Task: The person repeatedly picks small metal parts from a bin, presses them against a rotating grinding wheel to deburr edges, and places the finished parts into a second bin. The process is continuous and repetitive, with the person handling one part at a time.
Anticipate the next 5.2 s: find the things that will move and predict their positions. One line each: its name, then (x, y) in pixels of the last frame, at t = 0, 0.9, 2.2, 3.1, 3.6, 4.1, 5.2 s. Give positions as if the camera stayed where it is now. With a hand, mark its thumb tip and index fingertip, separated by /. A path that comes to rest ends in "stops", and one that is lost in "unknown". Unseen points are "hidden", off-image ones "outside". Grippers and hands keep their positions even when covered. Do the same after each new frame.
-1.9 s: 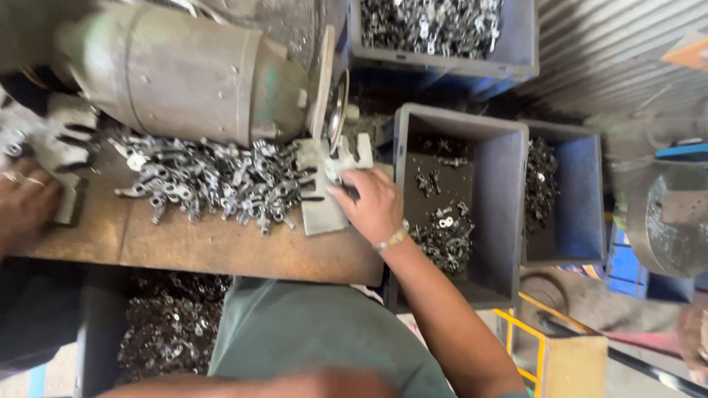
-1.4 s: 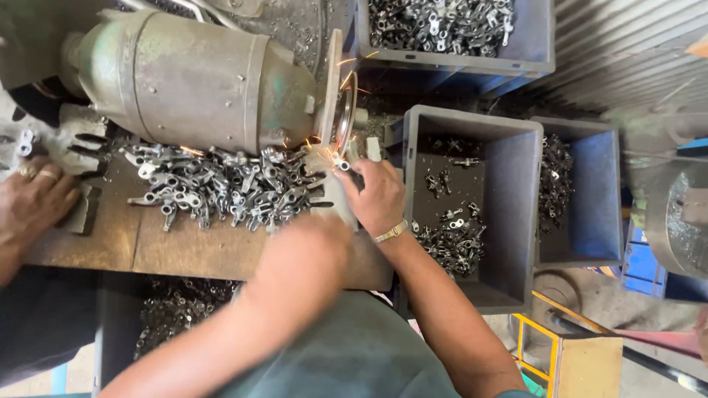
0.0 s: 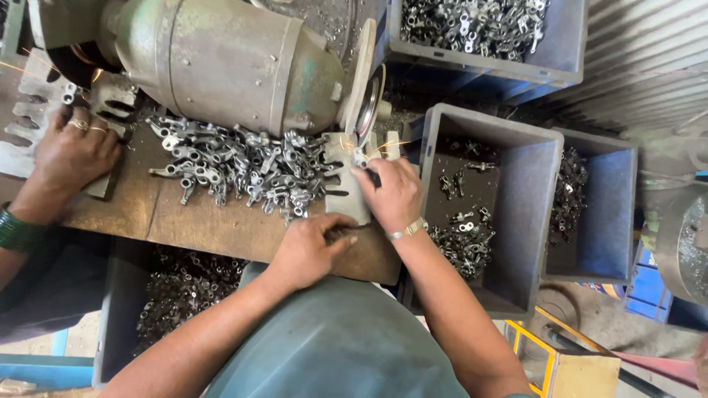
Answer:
small metal rocker arm: (362, 161) (415, 117) hidden hidden hidden hidden hidden
small metal rocker arm: hidden hidden hidden (348, 217) (362, 156) (364, 158) hidden
left hand: (351, 240)/(350, 224) (303, 203)/(309, 189) (260, 204)/(253, 184) (338, 219)/(341, 207) (336, 244)/(335, 231) (296, 212)/(293, 199) (332, 195)/(342, 193)
right hand: (354, 170)/(371, 169) (425, 134)/(436, 126) (353, 159)/(374, 157) (357, 233)/(363, 209) (359, 167)/(376, 162) (358, 168)/(376, 166) (340, 235)/(350, 219)

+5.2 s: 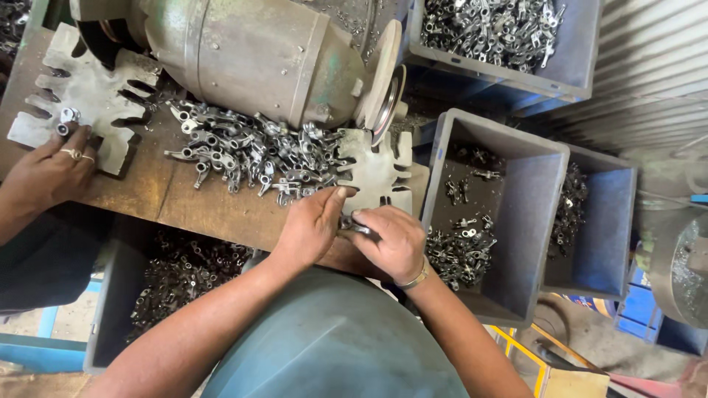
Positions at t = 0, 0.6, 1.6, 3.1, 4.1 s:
small metal rocker arm: (354, 227) (374, 166) (374, 153) hidden hidden
left hand: (342, 191)/(351, 190) (344, 234)/(341, 218) (335, 234)/(334, 218) (345, 216)/(344, 200) (320, 158)/(299, 137)
right hand: (346, 231)/(357, 215) (364, 178)/(382, 167) (363, 162)/(386, 160) (368, 178)/(383, 169) (374, 178)/(393, 180)

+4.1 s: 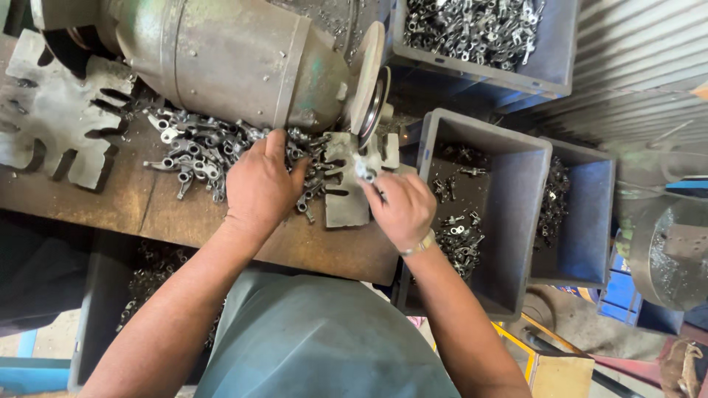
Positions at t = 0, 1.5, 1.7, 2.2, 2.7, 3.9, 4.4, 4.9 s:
small metal rocker arm: hidden (361, 162) (363, 156) (372, 173) hidden hidden hidden hidden
small metal rocker arm: hidden hidden hidden hidden (331, 217) (379, 173) hidden hidden
small metal rocker arm: hidden hidden hidden hidden hidden hidden (298, 219) (360, 176)
left hand: (305, 161)/(282, 140) (344, 243)/(339, 233) (340, 251)/(336, 239) (286, 207)/(288, 191) (321, 216)/(321, 208) (312, 237)/(307, 228) (287, 227)/(289, 215) (327, 213)/(322, 199)
right hand: (360, 180)/(379, 181) (351, 169)/(372, 165) (353, 162)/(375, 159) (365, 181)/(385, 178) (342, 231)/(342, 205) (365, 178)/(385, 179) (363, 197)/(375, 171) (350, 186)/(366, 176)

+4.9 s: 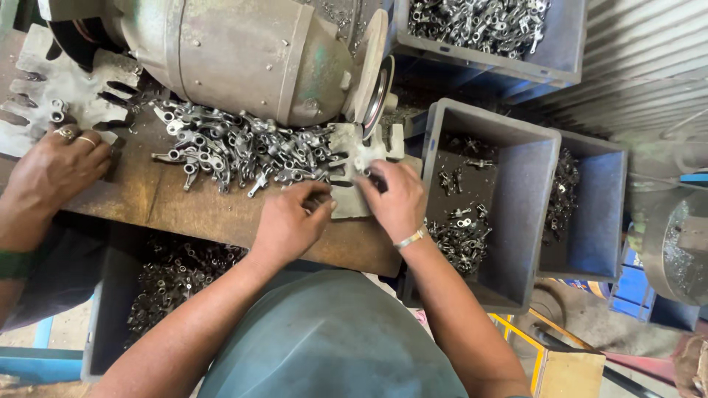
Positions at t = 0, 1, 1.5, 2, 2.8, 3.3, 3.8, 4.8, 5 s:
small metal rocker arm: (364, 168) (373, 166) (372, 197) hidden hidden hidden hidden hidden hidden
small metal rocker arm: hidden hidden hidden (294, 204) (362, 151) (365, 151) (375, 188) hidden hidden
left hand: (331, 205)/(326, 191) (297, 215)/(292, 200) (271, 196)/(272, 187) (302, 203)/(288, 203) (346, 220)/(340, 211) (333, 235)/(329, 224) (278, 205)/(270, 189) (341, 207)/(334, 203) (335, 218)/(329, 211)
right hand: (354, 178)/(370, 168) (363, 171)/(384, 172) (370, 206)/(385, 206) (357, 206)/(371, 177) (354, 159)/(372, 160) (357, 158)/(378, 156) (373, 198)/(389, 199) (351, 168)/(371, 165) (354, 157)/(376, 155)

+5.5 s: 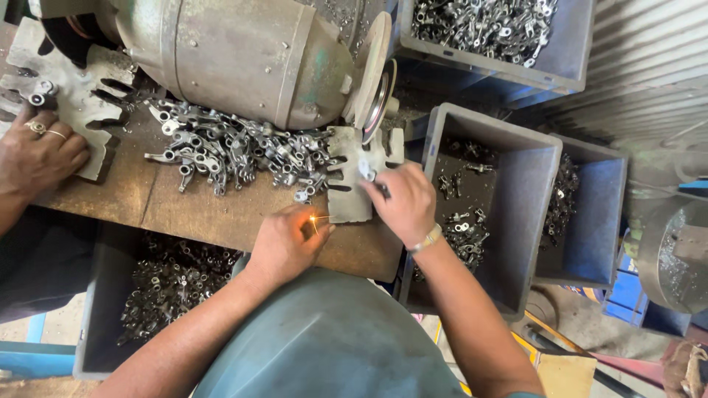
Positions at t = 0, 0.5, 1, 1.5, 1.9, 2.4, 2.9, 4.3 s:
small metal rocker arm: hidden (318, 227) (270, 236) (310, 199) (318, 216) (315, 233) (316, 226) (363, 150)
small metal rocker arm: hidden hidden (303, 199) (348, 192) (368, 166) (362, 147) hidden hidden
left hand: (329, 226)/(322, 212) (307, 209)/(315, 209) (277, 199)/(285, 211) (335, 198)/(336, 185) (335, 219)/(333, 206) (334, 235)/(332, 225) (309, 215)/(306, 208) (333, 201)/(330, 200)
right hand: (362, 182)/(380, 181) (343, 238)/(357, 228) (317, 197)/(304, 185) (348, 197)/(359, 189) (356, 171)/(378, 166) (353, 154)/(376, 153) (323, 241)/(328, 231) (354, 156)/(375, 155)

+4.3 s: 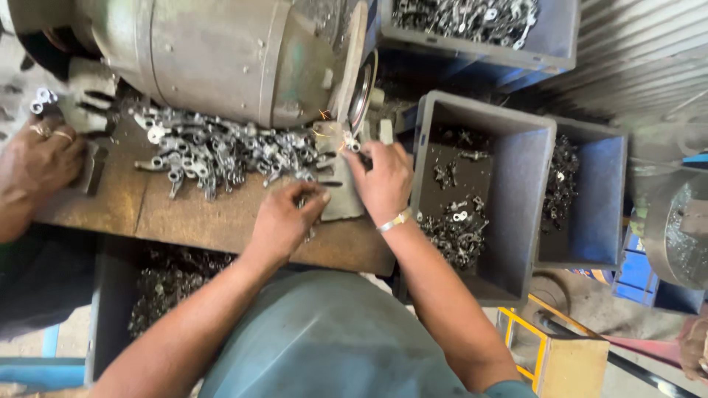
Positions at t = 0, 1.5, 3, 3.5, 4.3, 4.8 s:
small metal rocker arm: hidden (315, 226) (358, 164) hidden hidden hidden
handful of metal rocker arms: (304, 212) (283, 228) (302, 223) (277, 222) (300, 197) (304, 204)
small metal rocker arm: hidden hidden hidden (331, 171) (335, 195) (355, 155)
left hand: (326, 198)/(324, 197) (302, 226)/(309, 215) (322, 210)/(324, 203) (271, 192)/(283, 198) (326, 183)/(326, 189) (331, 197)/(328, 195)
right hand: (345, 151)/(365, 149) (319, 236)/(319, 194) (343, 170)/(365, 169) (317, 173)/(325, 159) (334, 207)/(346, 189) (344, 163)/(364, 156)

